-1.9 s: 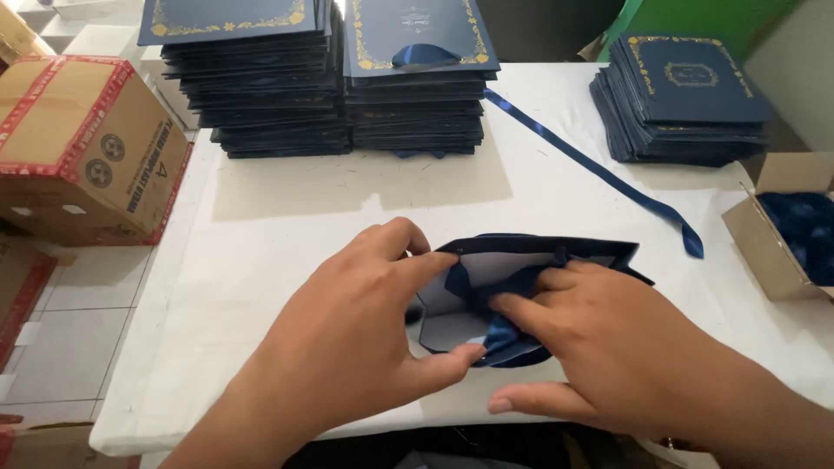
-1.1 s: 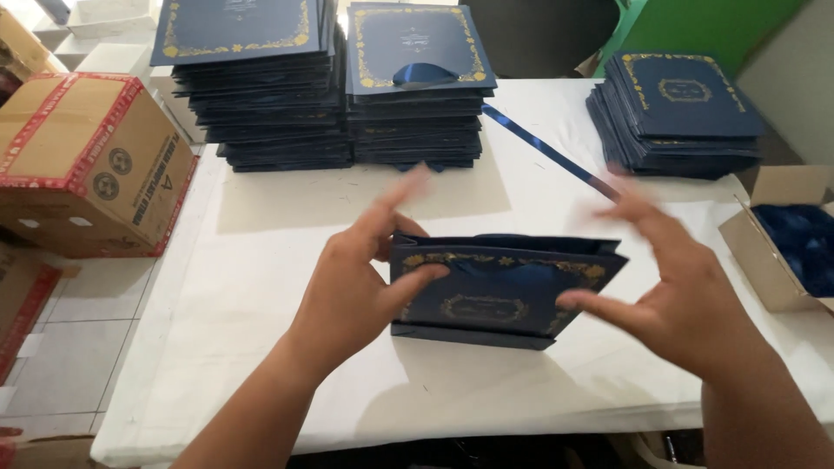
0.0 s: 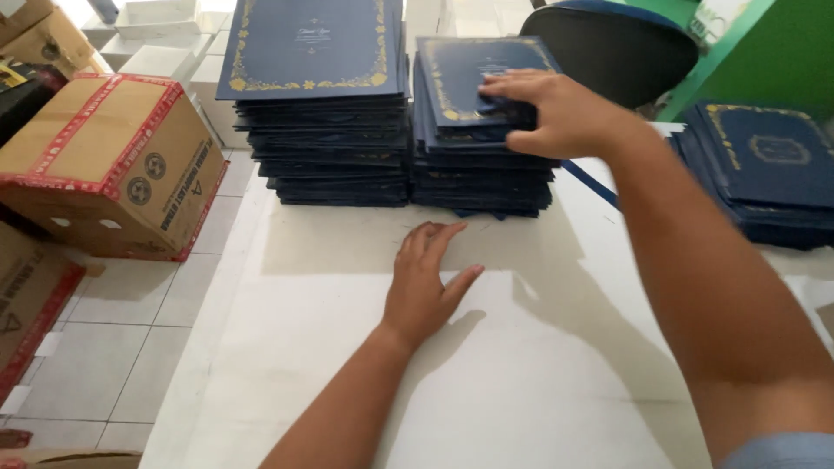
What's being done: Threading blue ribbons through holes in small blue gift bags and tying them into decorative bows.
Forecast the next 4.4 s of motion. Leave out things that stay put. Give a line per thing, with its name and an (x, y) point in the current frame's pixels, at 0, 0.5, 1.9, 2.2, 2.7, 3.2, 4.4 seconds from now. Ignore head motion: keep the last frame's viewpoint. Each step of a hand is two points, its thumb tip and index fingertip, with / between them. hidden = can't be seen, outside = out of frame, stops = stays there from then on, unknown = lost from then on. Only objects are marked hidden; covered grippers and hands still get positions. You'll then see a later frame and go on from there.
navy gift bag with gold print: (493, 78) (498, 105) (493, 97) (489, 99) (494, 108) (508, 96) (508, 96)
navy gift bag with gold print: (779, 154) (779, 154) (779, 154) (779, 154) (779, 154) (779, 154) (533, 361)
left hand: (478, 266)/(464, 225) (477, 274)/(468, 240) (472, 271)/(467, 252) (473, 272)/(468, 252) (474, 272)/(469, 252) (469, 272)/(467, 255) (562, 378)/(556, 298)
right hand: (514, 139)/(479, 89) (422, 106)/(442, 70) (446, 82)/(468, 60) (433, 74)/(462, 55) (444, 83)/(462, 65) (654, 134)/(718, 92) (559, 328)/(567, 320)

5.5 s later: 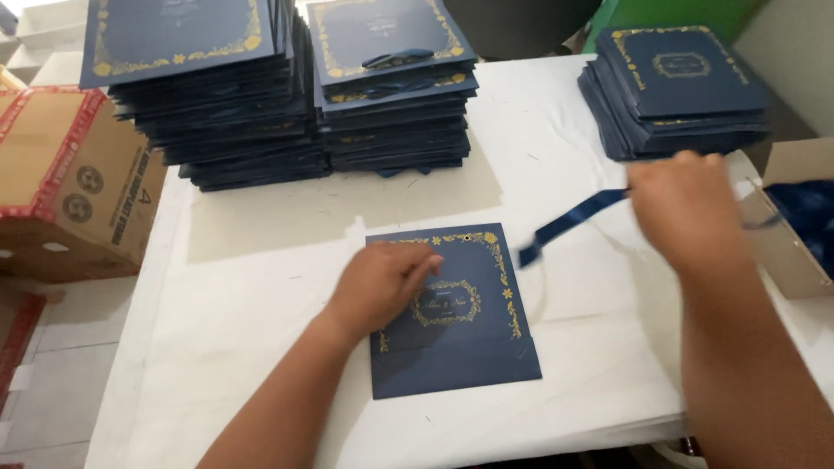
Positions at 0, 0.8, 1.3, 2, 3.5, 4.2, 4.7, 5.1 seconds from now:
blue satin ribbon: (619, 195) (556, 202) (545, 210) (533, 206) (544, 203) (538, 209) (541, 209) (546, 201)
left hand: (437, 258)/(433, 276) (450, 247)/(445, 249) (445, 252)/(431, 263) (439, 243)/(440, 235) (430, 255)/(437, 248) (438, 254)/(439, 242) (435, 249)/(442, 255) (441, 273)/(439, 232)
right hand: (656, 193)/(643, 201) (469, 257)/(467, 256) (437, 260)/(429, 233) (444, 244)/(439, 240) (442, 254)/(442, 255) (447, 244)/(445, 246) (445, 252)/(442, 248) (468, 229)/(468, 230)

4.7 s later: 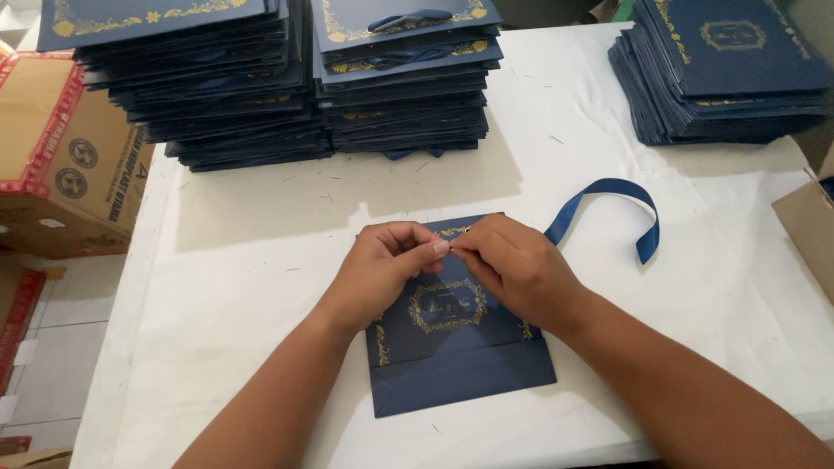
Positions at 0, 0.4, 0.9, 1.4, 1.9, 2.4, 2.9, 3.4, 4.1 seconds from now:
navy gift bag with gold print: (453, 315) (454, 323) (447, 361) (449, 368) (452, 376) (452, 385) (450, 387) (441, 375) (441, 373)
blue satin ribbon: (573, 205) (579, 194) (566, 208) (567, 211) (566, 210) (569, 208) (565, 210) (545, 256) (418, 219)
left hand: (445, 244)/(453, 250) (450, 269)/(449, 222) (437, 277)/(417, 268) (425, 282)/(434, 280) (411, 266)/(430, 275) (428, 295)/(433, 284) (442, 287)/(430, 268) (368, 213)/(358, 175) (433, 221)/(431, 221)
right hand: (456, 248)/(453, 243) (483, 222)/(483, 223) (458, 266)/(468, 269) (451, 273)/(462, 277) (454, 272)/(462, 275) (444, 285)/(452, 286) (437, 285)/(449, 286) (446, 289)/(435, 252) (438, 279)/(458, 284)

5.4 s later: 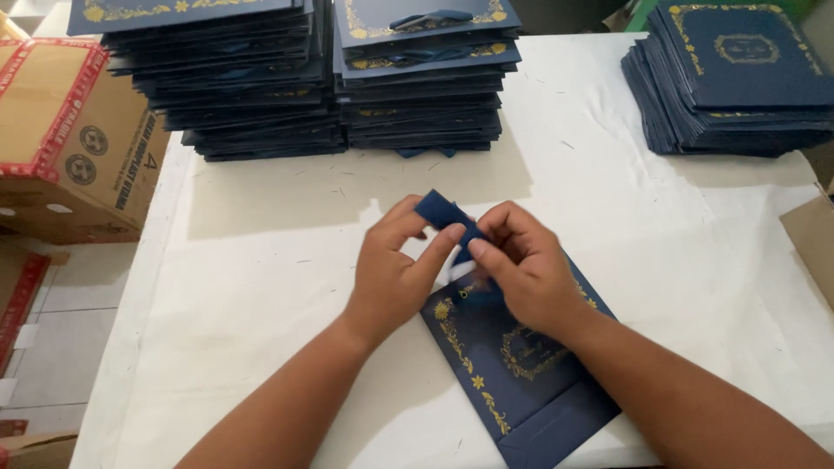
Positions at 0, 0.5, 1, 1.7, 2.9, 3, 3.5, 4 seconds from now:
blue satin ribbon: (472, 261) (477, 268) (469, 275) (466, 280) (468, 277) (468, 279) (467, 280) (607, 250)
left hand: (465, 228)/(465, 227) (458, 244)/(455, 243) (459, 228)/(466, 237) (460, 237)/(461, 228) (450, 255)/(460, 246) (455, 252)/(465, 244) (453, 244)/(462, 236) (473, 319)/(445, 287)
right hand: (471, 243)/(469, 244) (478, 240)/(474, 192) (468, 247)/(466, 224) (475, 239)/(472, 246) (475, 240)/(471, 248) (470, 241)/(465, 239) (471, 234)/(467, 242) (798, 109)/(769, 127)

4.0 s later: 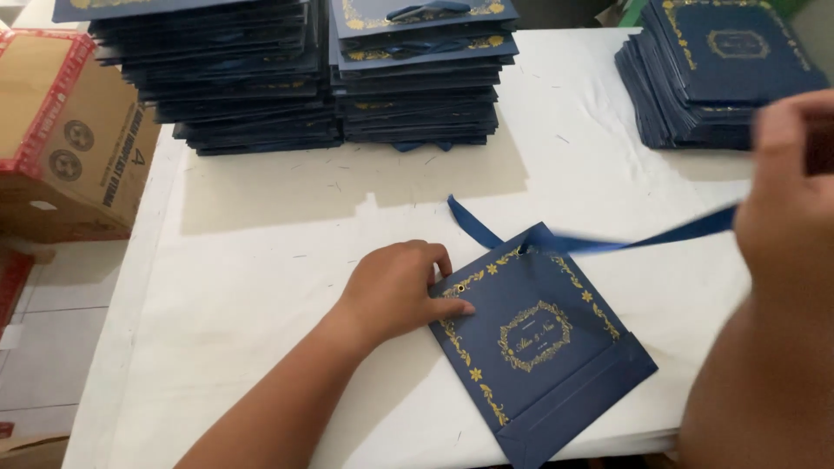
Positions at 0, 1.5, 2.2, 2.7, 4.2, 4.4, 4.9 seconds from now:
navy gift bag with gold print: (538, 341) (534, 344) (531, 343) (498, 361) (476, 363) stops
blue satin ribbon: (606, 245) (517, 243) (516, 230) (466, 267) (453, 280) stops
left hand: (473, 314)/(445, 282) (459, 295)/(461, 285) (457, 292)/(467, 274) (377, 200)/(369, 180) (415, 237)/(383, 255) (402, 248)/(389, 256) (398, 242)/(390, 237)
right hand: (795, 104)/(767, 122) (481, 291)/(492, 299) (469, 298)/(476, 295) (514, 222)/(507, 206) (460, 238)/(491, 245) (463, 249)/(482, 251) (463, 219)/(476, 229)

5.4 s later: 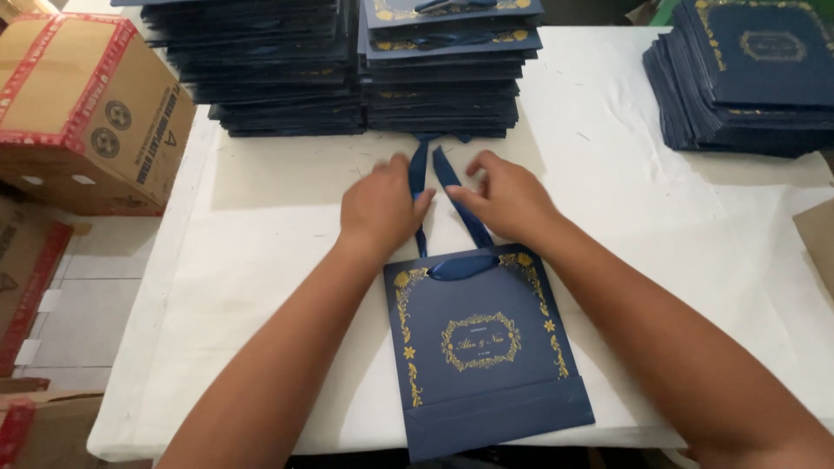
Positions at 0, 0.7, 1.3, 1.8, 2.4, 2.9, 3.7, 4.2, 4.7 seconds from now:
navy gift bag with gold print: (483, 347) (483, 347) (483, 347) (483, 347) (483, 347) (483, 347) (478, 321) (479, 257) (466, 265)
blue satin ribbon: (460, 266) (463, 265) (457, 262) (457, 261) (456, 262) (457, 260) (454, 233) (445, 163) (437, 181)
left hand: (425, 190)/(403, 174) (420, 160)/(413, 146) (440, 148)/(450, 142) (445, 155)/(445, 140) (440, 163)/(444, 139) (449, 168)/(453, 154) (432, 132)/(436, 127) (430, 140)/(425, 132) (420, 178)/(417, 119)
right hand: (452, 190)/(471, 177) (463, 181)/(464, 152) (450, 168)/(462, 151) (452, 158)/(445, 152) (450, 160)/(444, 154) (440, 169)/(444, 161) (450, 163)/(459, 151) (451, 164)/(457, 165) (438, 175)/(418, 161)

